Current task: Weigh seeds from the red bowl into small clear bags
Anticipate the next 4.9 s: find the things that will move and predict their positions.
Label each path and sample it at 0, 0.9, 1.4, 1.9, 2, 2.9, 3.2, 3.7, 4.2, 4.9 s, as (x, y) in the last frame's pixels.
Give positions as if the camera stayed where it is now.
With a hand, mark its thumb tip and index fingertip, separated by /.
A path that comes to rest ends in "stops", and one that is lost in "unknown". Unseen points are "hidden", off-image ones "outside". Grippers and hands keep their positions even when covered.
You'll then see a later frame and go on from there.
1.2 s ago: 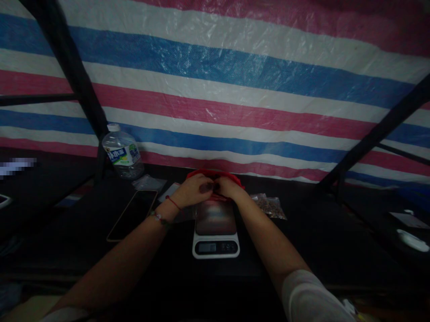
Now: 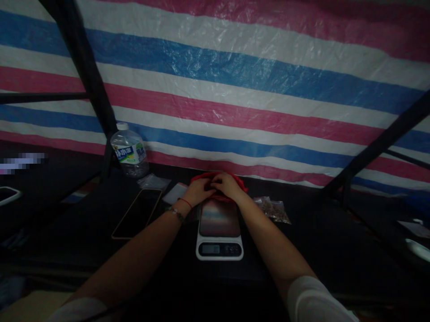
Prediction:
left hand: (215, 191)/(214, 186) (213, 187)/(214, 181) (211, 185)/(211, 180) (213, 189)/(213, 184) (213, 189)/(213, 183) (212, 187)/(210, 183) (212, 190)/(211, 178) (212, 188)/(212, 180) stops
right hand: (213, 184)/(211, 185) (222, 178)/(212, 177) (217, 192)/(212, 188) (217, 181)/(213, 178) (215, 179)/(210, 176) (218, 190)/(214, 189) (218, 182)/(212, 180) (212, 184)/(207, 181) stops

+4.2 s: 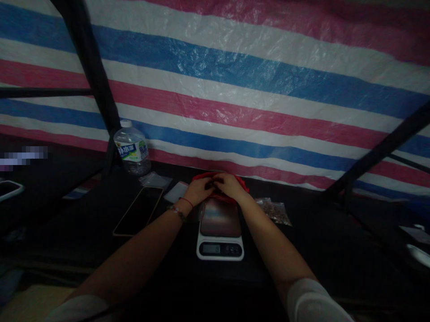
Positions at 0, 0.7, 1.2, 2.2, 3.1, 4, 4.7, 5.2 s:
small clear measuring cup: (209, 185) (209, 184) (208, 181) (209, 182) (218, 180) (224, 213) stops
small clear zip bag: (197, 214) (197, 214) (197, 214) (197, 214) (197, 214) (196, 212) (211, 184) (208, 183)
left hand: (214, 188)/(215, 182) (213, 188)/(215, 181) (211, 184)/(213, 173) (212, 186)/(213, 174) (210, 178)/(210, 169) (193, 221)/(200, 205) (216, 195)/(217, 174) (206, 193)/(209, 171)
right hand: (216, 182)/(210, 181) (216, 183)/(210, 180) (220, 179)/(213, 178) (218, 177)/(216, 178) (215, 185)/(213, 176) (227, 220)/(222, 197) (218, 186)/(214, 188) (210, 188)/(206, 183)

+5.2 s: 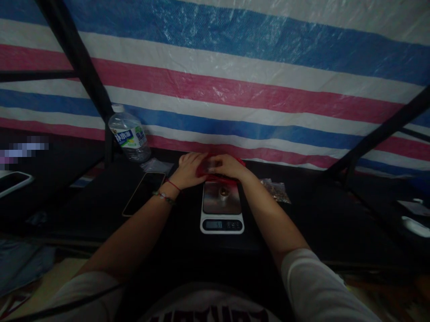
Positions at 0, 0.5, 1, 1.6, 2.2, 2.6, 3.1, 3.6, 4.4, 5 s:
small clear measuring cup: (223, 193) (223, 193) (223, 193) (223, 193) (223, 193) (223, 193) (223, 193) (223, 191) (223, 160) (222, 161)
small clear zip bag: (208, 166) (207, 172) (208, 173) (211, 170) (213, 164) (210, 175) (209, 174) (205, 171) stops
left hand: (207, 177)/(208, 155) (214, 179)/(213, 162) (216, 183)/(215, 163) (214, 181)/(209, 156) (201, 167)/(202, 155) (215, 185)/(215, 161) (213, 181)/(212, 167) (213, 180)/(209, 164) (212, 177)/(210, 169) (213, 177)/(210, 169)
right hand: (210, 171)/(206, 167) (209, 172)/(207, 176) (206, 179)/(207, 175) unknown

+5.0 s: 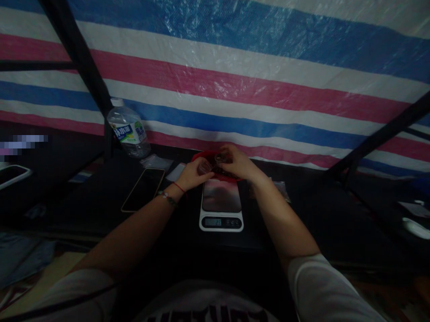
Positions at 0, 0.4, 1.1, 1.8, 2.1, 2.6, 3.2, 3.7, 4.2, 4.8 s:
small clear measuring cup: (223, 157) (219, 161) (220, 163) (220, 174) (217, 192) stops
small clear zip bag: (204, 166) (206, 168) (210, 165) (202, 166) (206, 170) (207, 171) (208, 168) (210, 173) (211, 168) (199, 178)
left hand: (213, 174)/(210, 166) (215, 175)/(211, 163) (216, 174)/(212, 164) (212, 172)/(207, 162) (213, 179)/(212, 164) (213, 181)/(214, 166) (217, 177)/(212, 159) (216, 180)/(218, 161) (215, 174)/(216, 160) (205, 192)/(211, 175)
right hand: (221, 165)/(219, 150) (217, 169)/(211, 157) (217, 167)/(207, 155) (216, 187)/(212, 177) (210, 177)/(203, 178) (209, 180)/(205, 182) (214, 164)/(210, 164) (211, 175)/(208, 180) (215, 164)/(212, 166) unknown

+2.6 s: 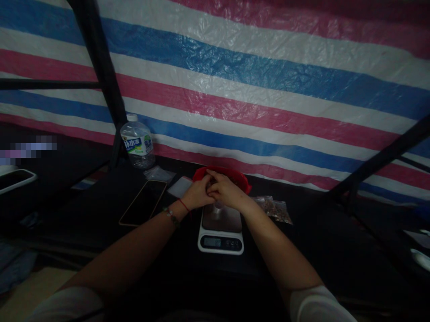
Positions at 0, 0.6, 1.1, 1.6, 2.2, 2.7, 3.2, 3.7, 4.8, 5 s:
small clear measuring cup: (218, 208) (218, 208) (218, 208) (218, 208) (218, 208) (217, 206) (215, 181) stops
small clear zip bag: (210, 187) (212, 184) (214, 190) (215, 184) (202, 193) (203, 197) (203, 202) stops
left hand: (215, 197)/(216, 181) (219, 194)/(215, 174) (218, 196)/(221, 177) (217, 190)/(218, 176) (206, 208)/(213, 190) (221, 217)/(226, 206) (218, 187)/(220, 184) (218, 187)/(219, 180) (218, 185)/(216, 179) (217, 185)/(214, 179)
right hand: (210, 196)/(207, 197) (218, 180)/(213, 180) (213, 191)/(210, 195) (218, 180)/(214, 182) unknown

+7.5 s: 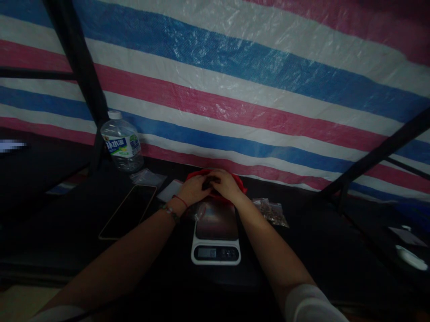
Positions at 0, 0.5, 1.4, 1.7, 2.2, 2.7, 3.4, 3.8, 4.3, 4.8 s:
small clear measuring cup: (206, 184) (206, 183) (205, 185) (205, 185) (207, 181) (217, 221) (221, 224) stops
small clear zip bag: (198, 212) (198, 212) (198, 212) (198, 212) (198, 212) (196, 211) (195, 210) (194, 208) (204, 192) (209, 182)
left hand: (211, 188)/(212, 181) (210, 186)/(213, 177) (211, 188)/(211, 185) (211, 188)/(212, 183) (210, 186)/(212, 175) (219, 233)/(226, 220) (197, 225)/(206, 200) (198, 221)/(202, 204) (210, 200)/(210, 181) (214, 192)/(213, 168)
right hand: (213, 181)/(206, 178) (213, 181)/(206, 178) (210, 182)/(208, 183) (211, 182)/(206, 183) (221, 172)/(215, 172) (226, 171)/(221, 171) (236, 212)/(234, 214) outside (236, 215)/(222, 207) (209, 188)/(207, 186)

